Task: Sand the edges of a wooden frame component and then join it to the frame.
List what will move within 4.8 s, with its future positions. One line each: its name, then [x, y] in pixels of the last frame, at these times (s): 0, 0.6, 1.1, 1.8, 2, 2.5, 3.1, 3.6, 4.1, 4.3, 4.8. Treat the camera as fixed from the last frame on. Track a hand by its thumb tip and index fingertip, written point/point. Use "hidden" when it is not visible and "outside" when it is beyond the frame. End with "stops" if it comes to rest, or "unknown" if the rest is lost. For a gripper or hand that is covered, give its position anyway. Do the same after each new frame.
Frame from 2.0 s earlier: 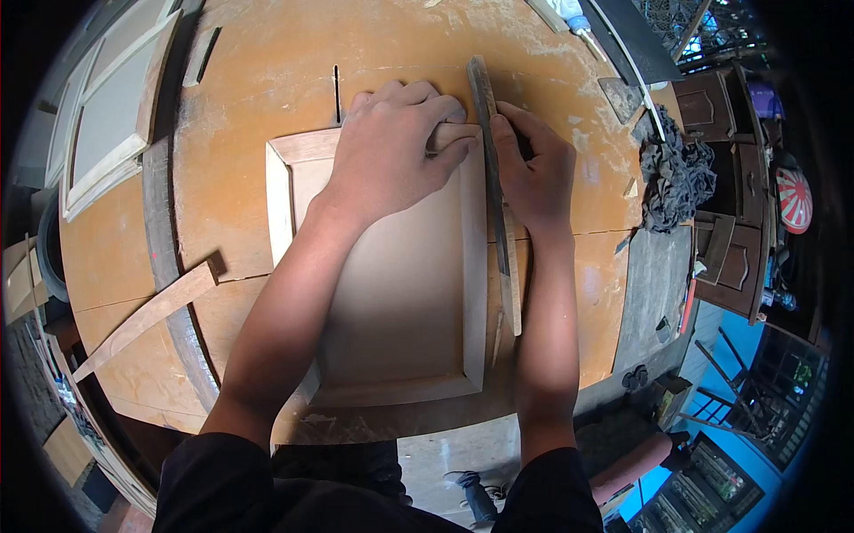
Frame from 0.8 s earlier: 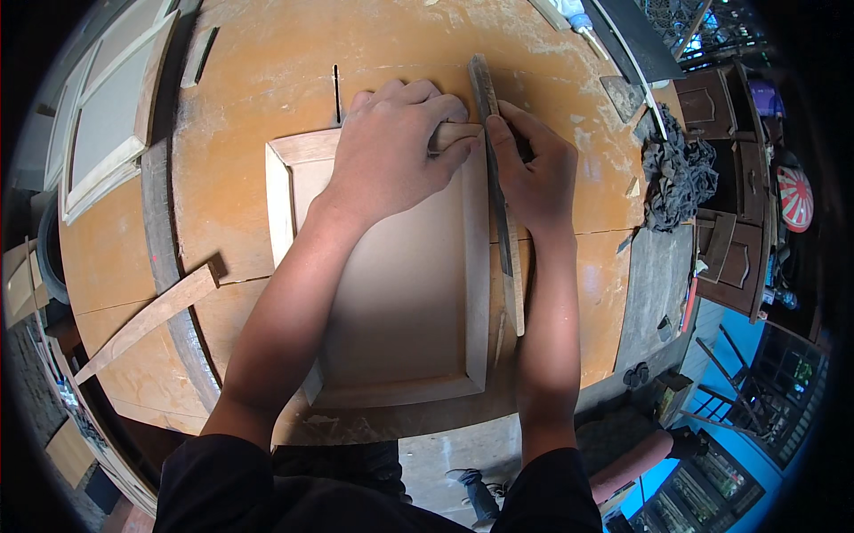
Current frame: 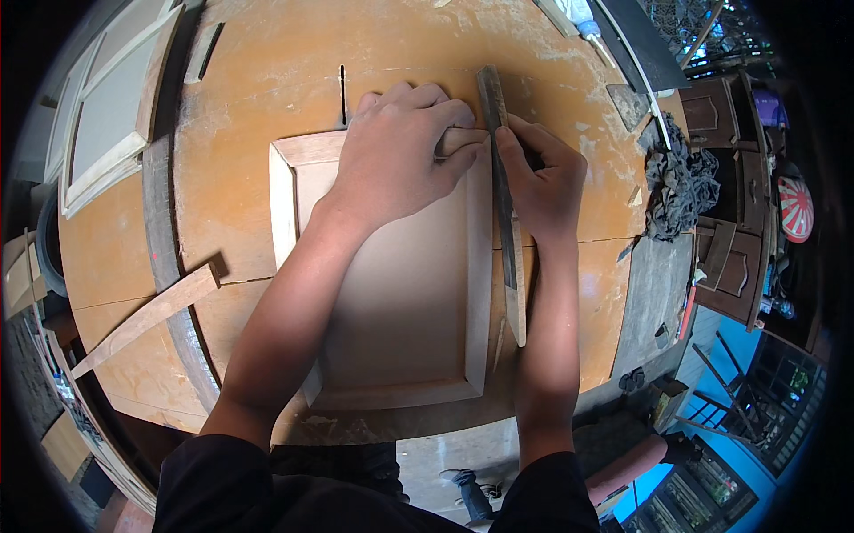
wooden sanding stick with dark sandpaper: [504, 204] [504, 203] [504, 207] [505, 207] [505, 208] [510, 209] [492, 393] [503, 324] [491, 383] [503, 330] [471, 429]
left hand: [468, 147]/[460, 123] [470, 146]/[462, 125] [470, 146]/[463, 126] [475, 148]/[462, 122] [474, 150]/[464, 122] [482, 160]/[476, 127] [485, 162]/[481, 132] [493, 185]/[494, 149] [494, 182]/[495, 141] [494, 179]/[497, 138] [492, 176]/[490, 141]
right hand: [504, 134]/[500, 124] [506, 131]/[507, 122] [505, 135]/[507, 125] [503, 136]/[505, 122] [505, 132]/[506, 122] [505, 131]/[508, 137] [499, 368]/[502, 357] [508, 290]/[518, 274] [497, 354]/[504, 337] [509, 294]/[512, 279] [487, 410]/[494, 398]

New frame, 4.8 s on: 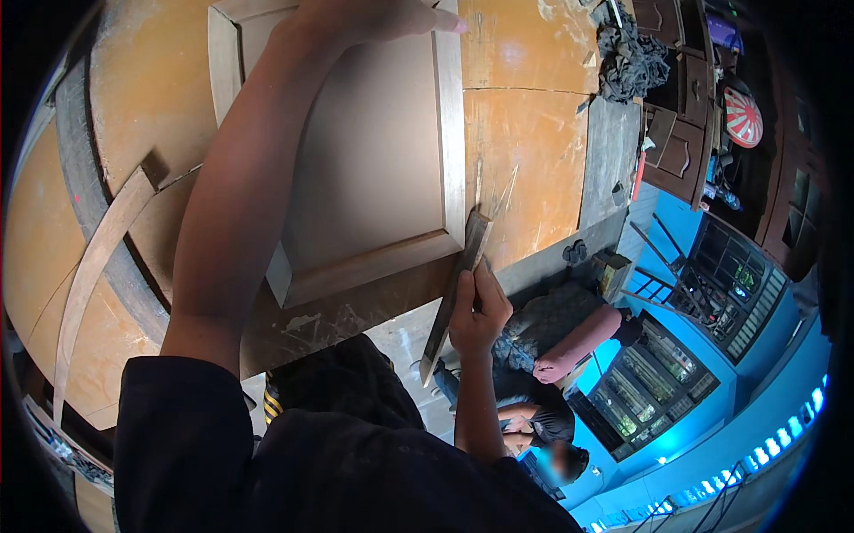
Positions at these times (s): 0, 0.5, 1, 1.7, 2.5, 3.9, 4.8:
wooden sanding stick with dark sandpaper: [455, 296] [440, 307] [436, 312] [450, 307] [424, 321] [463, 279] [464, 306]
right hand: [466, 273]/[471, 258] [456, 278]/[458, 271] [455, 279]/[458, 269] [459, 276]/[466, 260] [450, 286]/[447, 289] [471, 259]/[469, 258] [466, 277]/[472, 260]

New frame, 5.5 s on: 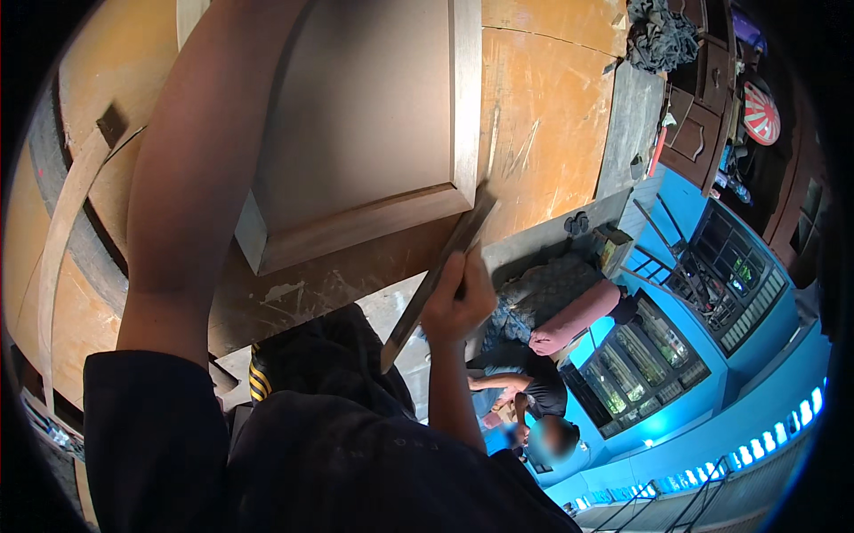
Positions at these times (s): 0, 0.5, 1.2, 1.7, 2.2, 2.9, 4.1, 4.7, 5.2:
wooden framed panel: [338, 100] [334, 99] [333, 99] [338, 99] [339, 74] stops
wooden sanding stick with dark sandpaper: [438, 280] [442, 279] [484, 158] [486, 87] [490, 99] [490, 52] [495, 47] [480, 227] [479, 271]
right hand: [460, 247]/[461, 239] [465, 241]/[466, 246] [490, 109]/[486, 100] [491, 32]/[487, 31] [496, 42]/[489, 36] outside outside [481, 201]/[487, 180] [490, 249]/[496, 235]

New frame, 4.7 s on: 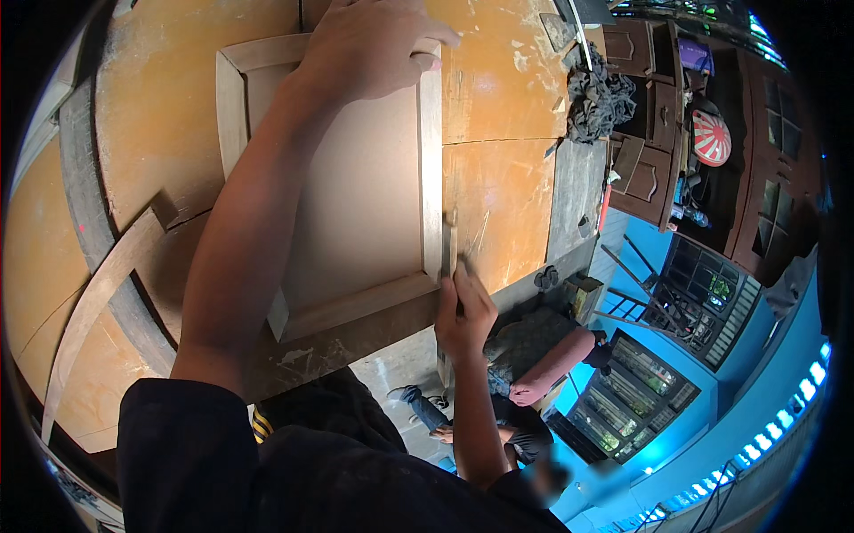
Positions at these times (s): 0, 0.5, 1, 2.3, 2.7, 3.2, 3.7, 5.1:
wooden framed panel: [339, 180] [338, 182] [329, 184] [342, 166] [359, 147] [373, 144] [325, 185] [576, 342]
wooden sanding stick with dark sandpaper: [447, 300] [449, 334] [476, 243] [470, 237] [465, 238] [461, 237] [450, 227] [511, 337]
left hand: [430, 59]/[439, 42] [425, 67]/[436, 64] [419, 68]/[424, 58] [395, 61]/[428, 59] [390, 73]/[420, 70] [397, 75]/[419, 60] [391, 70]/[406, 33] [605, 327]/[566, 335]
right hand: [447, 278]/[451, 261] [458, 316]/[462, 303] [504, 206]/[487, 203] [464, 214]/[475, 208] [456, 227]/[472, 214] [452, 228]/[471, 215] [453, 197]/[461, 197] [540, 318]/[535, 316]

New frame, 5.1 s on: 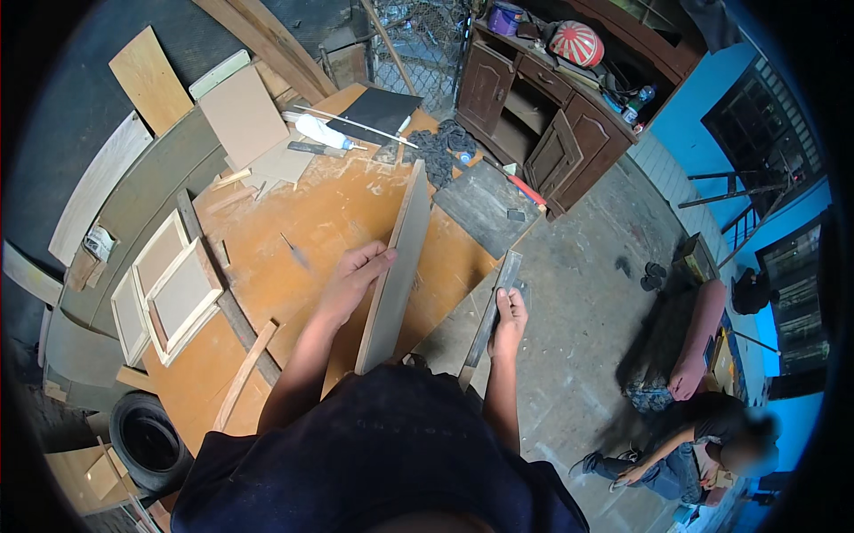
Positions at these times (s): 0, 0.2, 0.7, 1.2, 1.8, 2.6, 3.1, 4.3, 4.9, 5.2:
wooden framed panel: [396, 269] [395, 269] [398, 290] [403, 294] [401, 295] [407, 291] [391, 273] [404, 308] [421, 322] [424, 326]
wooden sanding stick with dark sandpaper: [491, 317] [494, 326] [491, 329] [491, 330] [476, 324] [473, 319] [489, 330] [477, 364] [499, 329] [500, 329]
left hand: [391, 252]/[387, 270] [397, 250]/[388, 271] [400, 280]/[381, 297] [404, 286]/[394, 299] [404, 283]/[392, 297] [439, 234]/[438, 217] [412, 188]/[407, 185] [440, 161]/[456, 178] [476, 177]/[486, 194] [482, 179]/[492, 197]
right hand: [501, 291]/[495, 292] [507, 300]/[501, 302] [506, 306]/[499, 307] [507, 305]/[500, 310] [487, 304]/[478, 300] [480, 297]/[471, 288] [499, 308]/[492, 298] [448, 379]/[442, 339] [479, 308]/[495, 320] [485, 301]/[501, 309]

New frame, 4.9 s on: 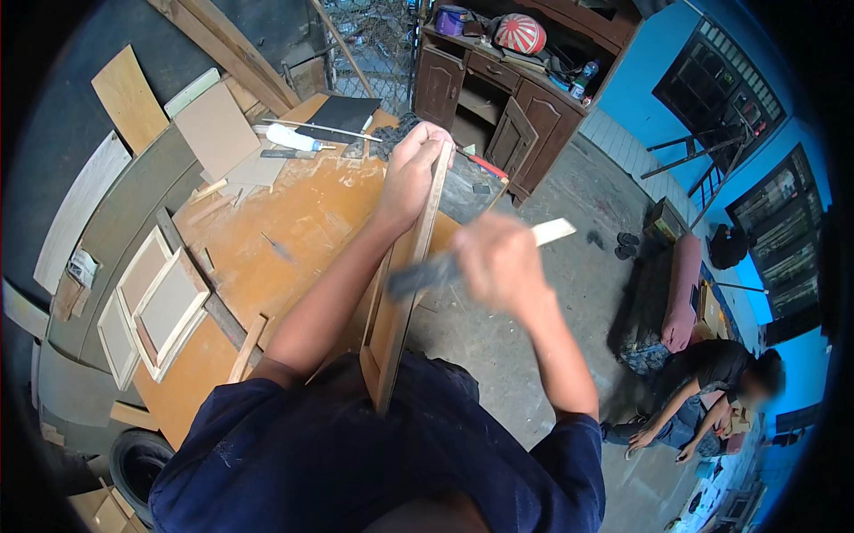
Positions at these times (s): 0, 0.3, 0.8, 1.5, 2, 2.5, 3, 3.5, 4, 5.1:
wooden framed panel: [406, 273] [409, 276] [412, 278] [406, 277] [403, 270] [396, 286] [391, 278] [394, 281] [401, 297] [424, 262]
wooden sanding stick with dark sandpaper: [480, 257] [481, 257] [520, 211] [520, 184] [454, 290] [473, 273] [462, 284] [468, 319] [469, 320] [535, 149]
left hand: [438, 133]/[449, 147] [444, 134]/[454, 148] [447, 134]/[458, 149] [447, 130]/[458, 147] [442, 128]/[443, 149] [437, 137]/[434, 155] [426, 142]/[424, 161] [436, 136]/[430, 153] [471, 144]/[457, 158] [453, 88]/[479, 127]
right hand: [458, 238]/[475, 251] [462, 230]/[479, 242] [495, 193]/[503, 214] [495, 173]/[508, 193] [442, 268]/[457, 276] [452, 265]/[469, 271] [438, 279]/[453, 289] [479, 315]/[463, 315] [413, 333]/[432, 323] [498, 127]/[498, 161]

